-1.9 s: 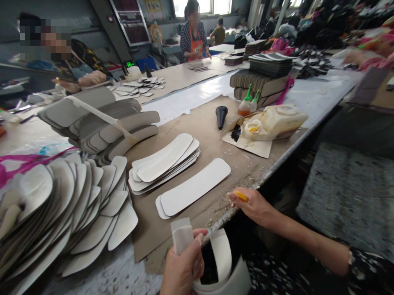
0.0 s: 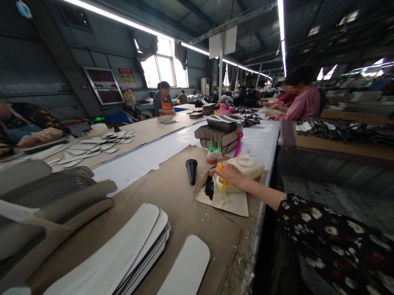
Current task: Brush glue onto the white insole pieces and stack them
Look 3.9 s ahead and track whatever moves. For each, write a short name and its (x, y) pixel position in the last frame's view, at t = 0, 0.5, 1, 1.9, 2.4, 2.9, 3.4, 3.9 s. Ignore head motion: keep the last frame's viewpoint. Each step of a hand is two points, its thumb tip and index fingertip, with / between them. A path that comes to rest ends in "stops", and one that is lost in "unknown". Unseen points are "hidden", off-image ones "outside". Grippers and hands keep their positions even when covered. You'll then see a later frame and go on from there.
yellow-handled glue brush: (222, 176) (230, 163) (234, 176) outside (201, 265) (202, 273) outside outside
right hand: (213, 168)/(218, 172) (223, 162)/(224, 165) (221, 179)/(226, 179) outside (194, 266)/(194, 267) (191, 280)/(191, 280) outside unknown

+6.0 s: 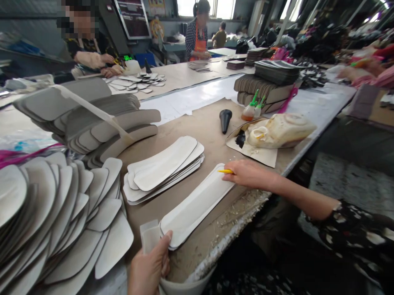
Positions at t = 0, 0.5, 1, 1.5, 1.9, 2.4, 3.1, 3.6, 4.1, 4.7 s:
yellow-handled glue brush: (233, 172) (229, 171) (236, 165) (242, 174) (243, 181) (247, 177) (246, 192) (239, 193) (219, 161) (201, 134)
bunch of thin white strips: hidden hidden hidden (158, 236) (155, 237) (146, 248) (120, 276) (117, 263) (124, 266) (98, 195)
white insole piece: (197, 205) (197, 205) (197, 205) (197, 205) (197, 205) (200, 206) (196, 215) (191, 212) (191, 204) (157, 161)
thin white strip: (195, 203) (193, 203) (196, 202) (198, 202) (199, 203) (200, 206) (197, 214) (192, 210) (192, 203) (158, 162)
right hand: (225, 176)/(229, 176) (220, 176)/(223, 174) (224, 167)/(228, 164) (235, 170)/(232, 172) (233, 176)/(229, 174) (224, 175)/(239, 179) (226, 176)/(240, 182) (221, 172)/(234, 178) unknown

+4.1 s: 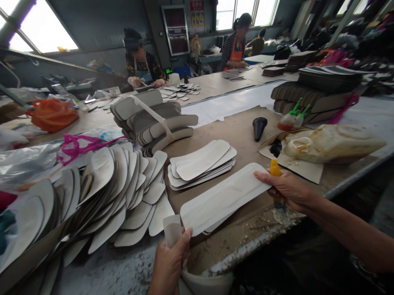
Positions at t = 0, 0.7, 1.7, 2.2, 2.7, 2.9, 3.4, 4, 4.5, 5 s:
yellow-handled glue brush: (254, 165) (236, 138) (247, 190) (270, 187) (252, 215) (236, 236) (230, 216) (232, 224) (237, 234) (258, 235)
bunch of thin white strips: (172, 232) (156, 176) (187, 224) (187, 229) (187, 233) (187, 235) (187, 232) (185, 245) (207, 251) (214, 249)
white insole piece: (225, 198) (197, 158) stops
thin white strip: (225, 198) (197, 159) hidden hidden hidden hidden hidden hidden hidden hidden
thin white strip: hidden hidden hidden hidden hidden hidden hidden hidden (213, 254) (231, 238)
left hand: (192, 225)/(185, 236) (172, 172)/(166, 176) (203, 223)/(197, 230) unknown

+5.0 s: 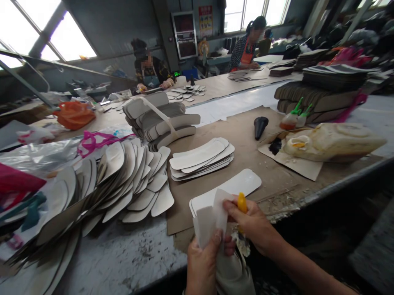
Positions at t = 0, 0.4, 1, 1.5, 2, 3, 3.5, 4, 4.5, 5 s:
yellow-handled glue brush: (242, 215) (242, 187) (209, 198) (208, 200) (219, 199) (258, 175) (269, 166) (273, 171) (276, 179) (258, 177)
bunch of thin white strips: (205, 228) (175, 225) (183, 207) (184, 206) (183, 206) (187, 206) (187, 208) (186, 207) (174, 214) (161, 200)
white insole piece: (225, 193) (225, 193) (225, 193) (225, 193) (225, 193) (225, 193) (225, 193) (227, 194) (227, 194) (213, 184)
thin white strip: (222, 221) (286, 226) (229, 204) (230, 207) (223, 200) (219, 200) (222, 200) (226, 197) (228, 196) (214, 187)
left hand: (224, 228)/(223, 234) (196, 221)/(193, 223) (198, 208)/(191, 218) (199, 206)/(192, 217) (201, 207)/(193, 218) (204, 210)/(191, 221) (202, 212)/(190, 222) (202, 209)/(192, 220) (191, 212)/(184, 217) (177, 198)/(173, 200)
right hand: (222, 202)/(227, 210) (228, 191)/(239, 195) (202, 206)/(203, 203) (203, 205)/(204, 202) (216, 206)/(216, 200) (253, 173)/(250, 175) (256, 165)/(259, 167) (255, 170)/(258, 174) (255, 168)/(264, 176) (242, 155)/(250, 162)

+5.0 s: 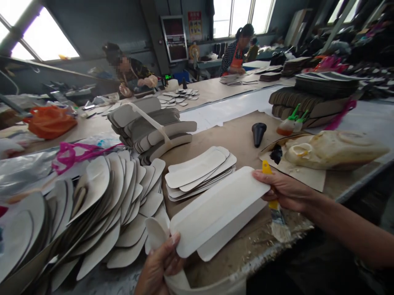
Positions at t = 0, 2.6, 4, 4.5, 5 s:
yellow-handled glue brush: (273, 201) (324, 152) (329, 128) (340, 127) (280, 188)
yellow-handled glue brush: (302, 153) hidden (305, 134) (306, 133) (299, 138)
bunch of thin white strips: (156, 234) hidden hidden hidden (197, 238)
white insole piece: (220, 211) (198, 168) stops
right hand: (252, 173)/(260, 180) (307, 152)/(307, 148) (318, 123)/(310, 131) (326, 121)/(315, 131) (286, 169)/(283, 180)

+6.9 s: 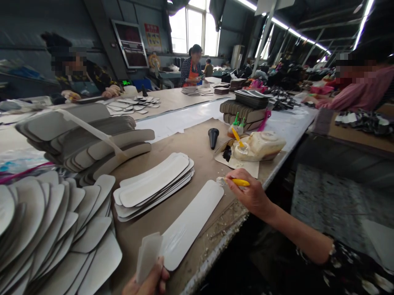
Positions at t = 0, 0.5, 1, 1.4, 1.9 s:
yellow-handled glue brush: (234, 181) (215, 237) (210, 241) (213, 236) (201, 190)
bunch of thin white strips: hidden hidden hidden (178, 267) (140, 293)
thin white strip: hidden hidden (192, 260) (192, 252) (222, 217)
right hand: (230, 179)/(228, 179) (208, 234)/(207, 235) (192, 254)/(200, 263) (194, 243)/(203, 247) (187, 202)/(200, 204)

